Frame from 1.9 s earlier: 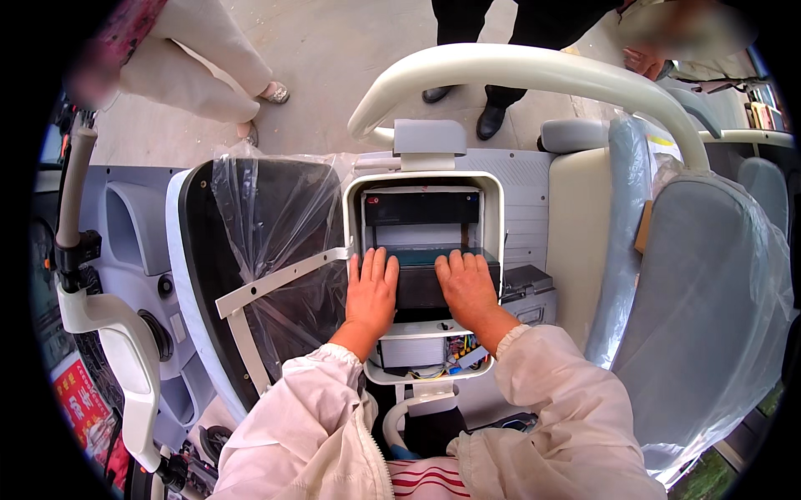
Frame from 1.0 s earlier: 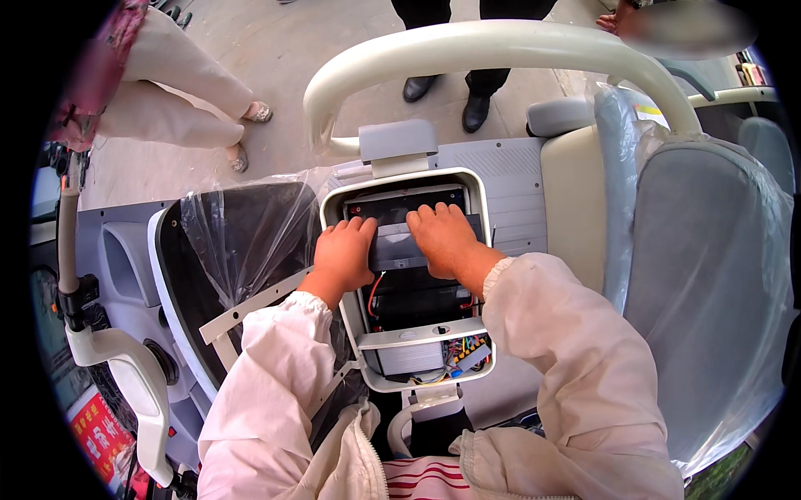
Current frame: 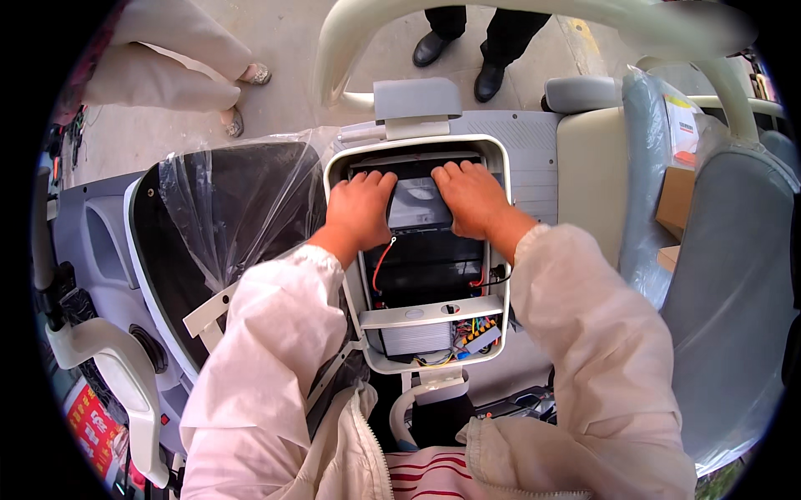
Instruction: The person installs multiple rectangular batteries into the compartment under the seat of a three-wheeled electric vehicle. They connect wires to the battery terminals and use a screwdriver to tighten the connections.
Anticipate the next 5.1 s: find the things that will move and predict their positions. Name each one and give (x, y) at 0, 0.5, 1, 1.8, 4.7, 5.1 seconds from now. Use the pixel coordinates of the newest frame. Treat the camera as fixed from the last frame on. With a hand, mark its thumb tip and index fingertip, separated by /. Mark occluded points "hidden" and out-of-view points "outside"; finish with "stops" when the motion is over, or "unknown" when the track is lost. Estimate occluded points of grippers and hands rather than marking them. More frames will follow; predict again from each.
black rectangular battery: (417, 204) (431, 219) (434, 222) (422, 217) stops
left hand: (380, 227)/(390, 182) (392, 242)/(400, 201) (407, 242)/(415, 202) (393, 260)/(389, 219) (400, 231)/(359, 221) (374, 262)/(363, 239)
right hand: (462, 212)/(443, 181) (443, 272)/(469, 234) (475, 224)/(462, 197) (441, 265)/(452, 215) (457, 227)/(479, 206) (394, 239)/(384, 221)

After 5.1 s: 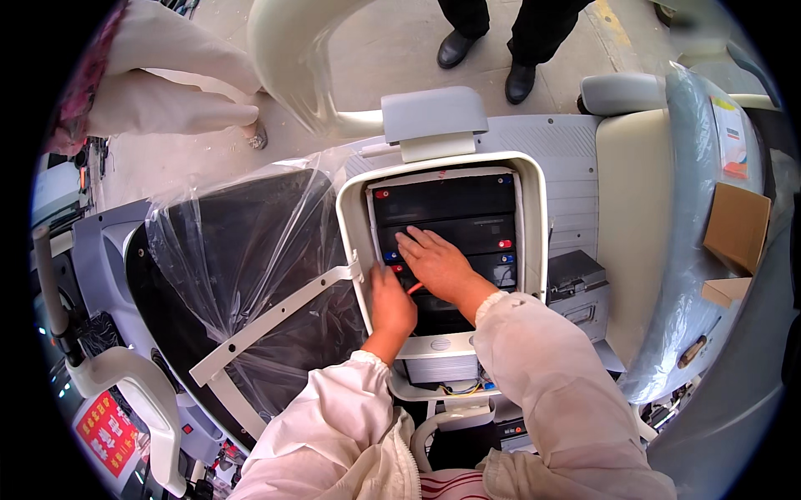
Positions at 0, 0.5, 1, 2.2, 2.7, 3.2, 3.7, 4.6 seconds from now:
brown-handled screwdriver: (700, 343) (700, 343) (700, 343) (700, 343) (690, 312) (730, 367) outside (385, 302)
left hand: (397, 288)/(386, 263) (404, 289)/(395, 263) (411, 287)/(393, 263) (374, 399)/(382, 382) outside/(344, 495) outside (218, 399)/(160, 368) (227, 384)/(169, 348)
right hand: (418, 264)/(406, 245) (397, 265)/(384, 254) (394, 273)/(381, 259) unknown

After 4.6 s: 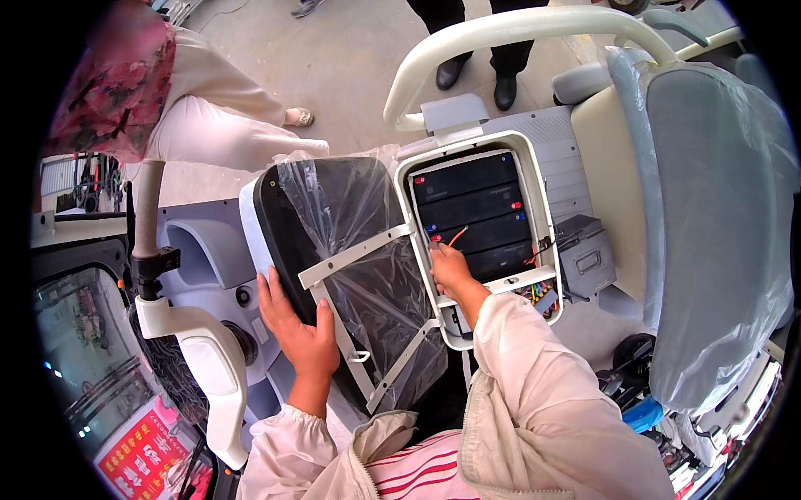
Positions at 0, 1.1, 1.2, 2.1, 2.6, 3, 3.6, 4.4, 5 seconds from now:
brown-handled screwdriver: (437, 259) (439, 245) (435, 245) (450, 238) (424, 244) (425, 240) (437, 228) (441, 240) outside
right hand: (439, 247)/(436, 247) (435, 248)/(437, 246) (432, 245)/(436, 241) (434, 249)/(437, 244) (420, 241)/(418, 245) (424, 245)/(423, 248) (434, 243)/(436, 248) (438, 245)/(442, 252) outside/(656, 487)

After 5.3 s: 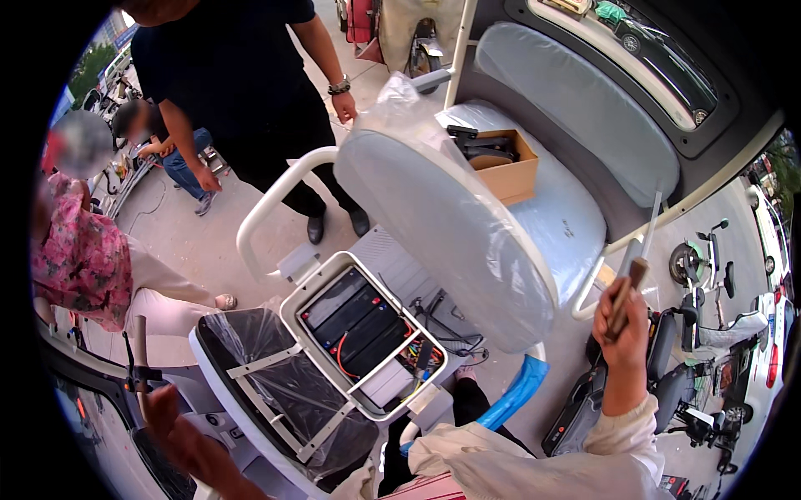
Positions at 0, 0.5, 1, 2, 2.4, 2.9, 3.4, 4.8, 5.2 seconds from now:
brown-handled screwdriver: (636, 269) (548, 241) (540, 238) hidden hidden (549, 229) (549, 229) (561, 307) (415, 396)
left hand: (176, 419)/(152, 389) (481, 415)/(468, 424) (474, 443)/(460, 443) unknown
right hand: (634, 288)/(617, 293) (539, 257)/(543, 249) (537, 238)/(547, 247) (523, 301)/(518, 265) (504, 331)/(499, 305) (577, 287)/(577, 281) (574, 249)/(576, 241) (517, 358)/(520, 351) (433, 428)/(419, 418)

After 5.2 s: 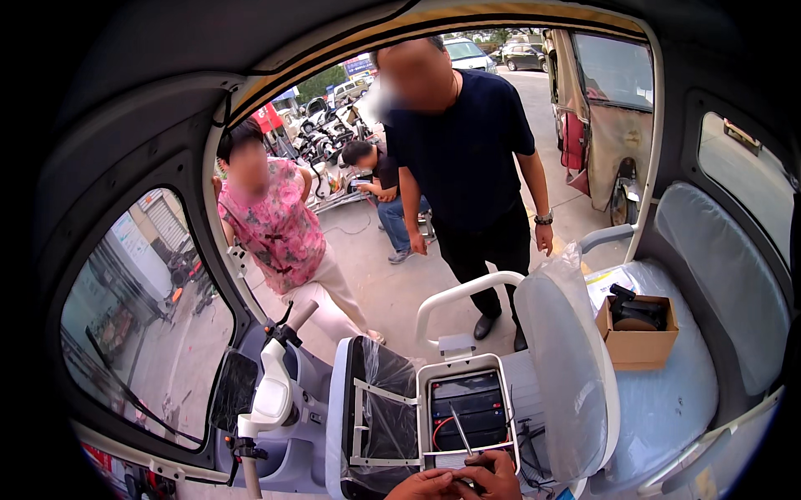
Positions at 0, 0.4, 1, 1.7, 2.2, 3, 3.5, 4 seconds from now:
brown-handled screwdriver: (471, 452) (449, 486) (454, 485) (451, 482) (474, 441) (520, 488) (467, 465) (431, 446)
small terminal screw: hidden (399, 448) (393, 445) (414, 432) (426, 384) hidden hidden (380, 409)
left hand: (444, 474)/(461, 470) (383, 453)/(393, 446) (383, 447)/(395, 442) (407, 427)/(424, 424) (414, 381)/(428, 376) outside outside (370, 412)/(381, 406)
right hand: (463, 484)/(460, 470) outside/(463, 481) outside/(473, 484) (475, 484)/(463, 473) (488, 468)/(479, 442) outside/(486, 489) outside (456, 473)/(458, 455)

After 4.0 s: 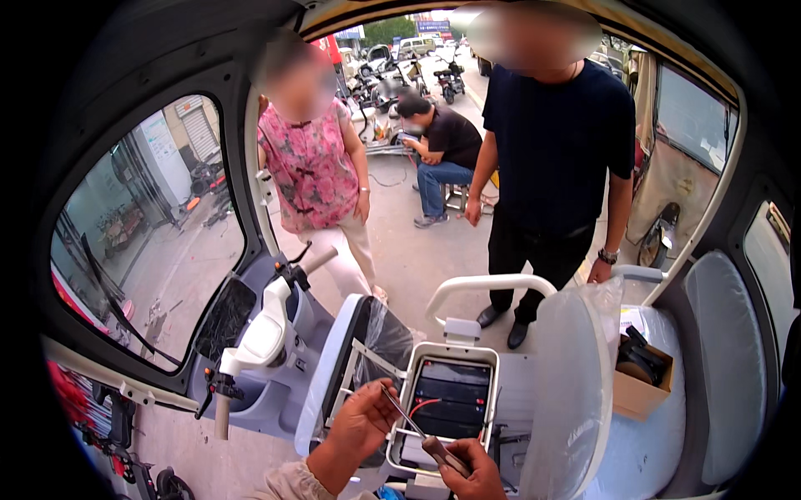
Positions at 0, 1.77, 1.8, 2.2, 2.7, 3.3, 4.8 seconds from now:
brown-handled screwdriver: (427, 440) (461, 415) (461, 415) (458, 415) (451, 407) (447, 406) (425, 395)
red wire with ring terminal: (418, 407) (436, 402) (435, 401) (440, 405) (432, 401) (431, 404) (425, 412)
small terminal screw: (383, 386) (446, 394) (446, 394) (445, 394) (436, 387) (434, 388) (416, 388)
left hand: (372, 386)/(385, 383) (435, 404)/(433, 396) (435, 405)/(434, 397) (436, 404)/(437, 402) (432, 399)/(433, 401) (433, 402)/(435, 401) (428, 423)/(425, 417)
right hand: (441, 470)/(447, 453) (464, 424)/(468, 420) (465, 424)/(468, 420) (463, 424)/(466, 419) (455, 416)/(459, 409) (450, 413)/(454, 410) (428, 398)/(431, 399)

